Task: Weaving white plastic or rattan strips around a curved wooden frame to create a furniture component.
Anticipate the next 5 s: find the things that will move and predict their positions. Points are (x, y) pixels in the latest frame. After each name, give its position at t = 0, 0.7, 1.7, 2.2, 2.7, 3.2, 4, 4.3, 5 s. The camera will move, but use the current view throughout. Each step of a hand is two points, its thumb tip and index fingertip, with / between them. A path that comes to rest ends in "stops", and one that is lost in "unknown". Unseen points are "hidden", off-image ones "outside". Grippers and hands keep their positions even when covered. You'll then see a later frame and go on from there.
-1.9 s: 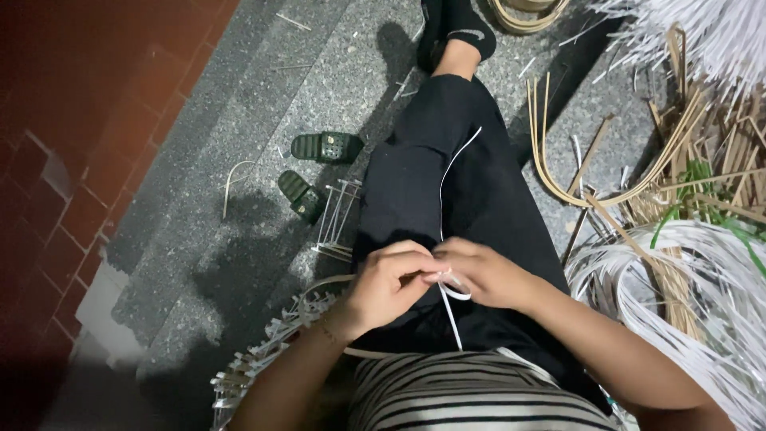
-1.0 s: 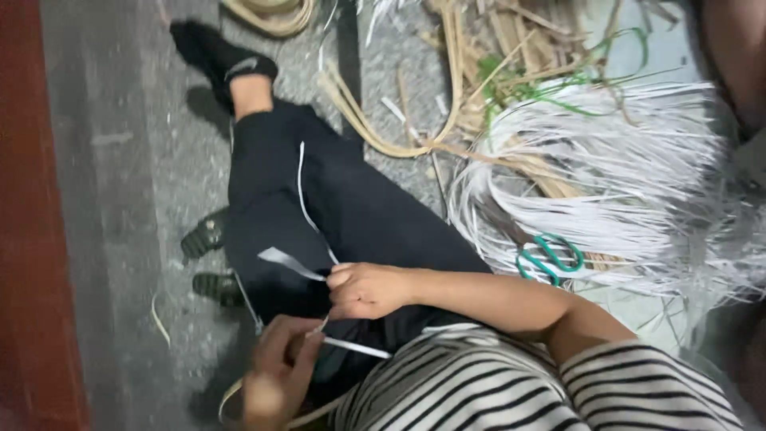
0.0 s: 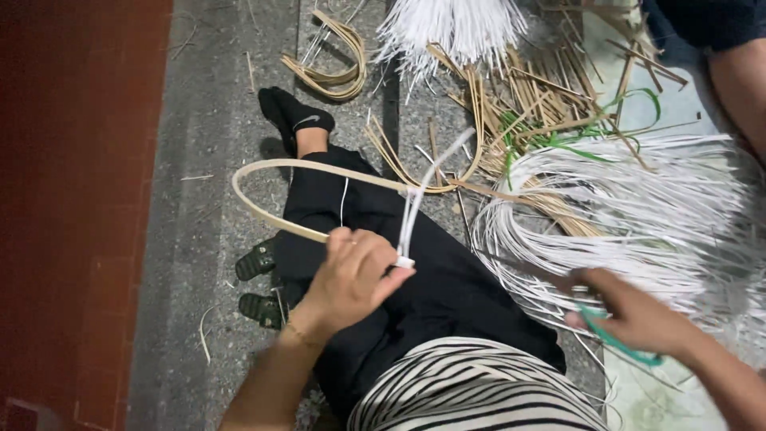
curved wooden frame with white-wrapped crossbar: (406, 227) (403, 210) (209, 276) (281, 287) hidden hidden hidden hidden hidden
green-handled scissors: (580, 305) (530, 261) (547, 259) stops
U-shaped wooden strip: hidden hidden hidden (462, 177) (314, 337) (308, 236) (290, 247) (288, 252) (290, 312)
short white plastic strip: (438, 165) (395, 220) stops
left hand: (410, 275)/(395, 257) (361, 230)/(352, 212) (209, 339)/(218, 334) (269, 301)/(254, 309) (293, 227)/(289, 211) (312, 236)/(310, 223) (288, 247)/(290, 237) (289, 254)/(289, 243) (300, 223)/(304, 210)
right hand: (566, 319)/(567, 283) (526, 286)/(535, 272) (461, 184)/(460, 178) (477, 141)/(471, 139) (385, 327)/(368, 314) (548, 79)/(551, 78) (541, 76)/(553, 70) (542, 58)/(552, 56) (503, 96)/(495, 123)

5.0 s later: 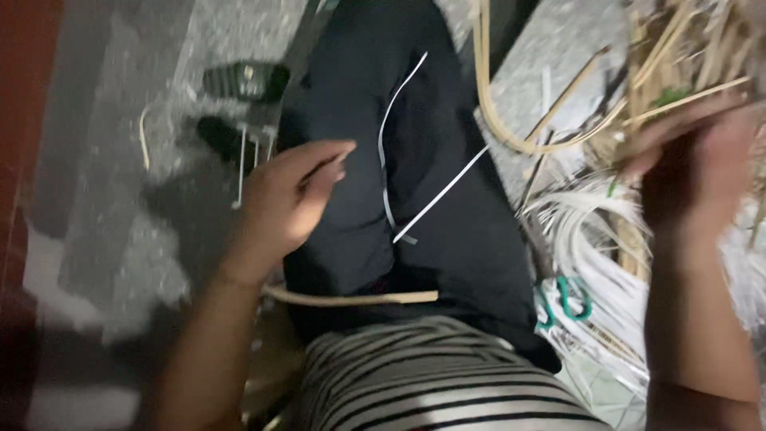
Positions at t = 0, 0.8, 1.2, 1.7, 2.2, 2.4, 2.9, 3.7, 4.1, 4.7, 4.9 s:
U-shaped wooden strip: (275, 292) (235, 275) (239, 269) (283, 251) (275, 255) (265, 259) (237, 264) (248, 258) (254, 251) (248, 260) (245, 266)
short wooden stick: (688, 99) (417, 265) (415, 266) (426, 268) (427, 271) (425, 271) (402, 278) (408, 264) (410, 258) (415, 271) (412, 273)
long white plastic strip: hidden hidden hidden hidden hidden hidden (419, 88) (431, 69) (466, 117) (516, 157) (507, 155)
left hand: (333, 164)/(345, 142) (405, 216)/(414, 199) (408, 224)/(419, 210) (413, 219)/(414, 207) (415, 220)/(417, 202) (413, 213)/(413, 200) (401, 224)/(399, 218) (402, 197)/(402, 188) (402, 191)/(400, 182) (418, 222)/(418, 206) (418, 229)/(418, 212)
right hand: (721, 139)/(662, 154) (413, 252)/(410, 258) (412, 251)/(407, 256) (469, 250)/(464, 236) (615, 220)/(615, 215) (623, 160)/(611, 157) (476, 155)/(462, 151) (585, 191)/(576, 192) (478, 194)/(465, 181) (451, 255)/(457, 258) (452, 259)/(459, 262)

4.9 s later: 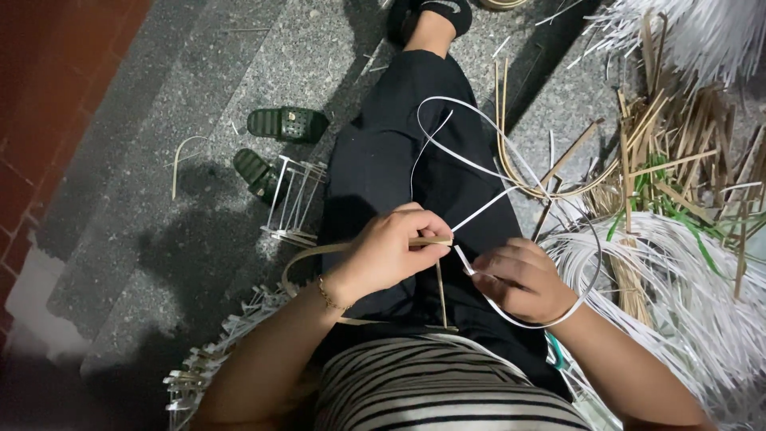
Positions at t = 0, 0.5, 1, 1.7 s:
left hand: (447, 250)/(448, 236) (456, 252)/(452, 246) (453, 235)/(456, 227) (451, 236)/(461, 227)
right hand: (476, 281)/(484, 282) (475, 285)/(489, 291) (469, 266)/(478, 269) (470, 257)/(477, 254)

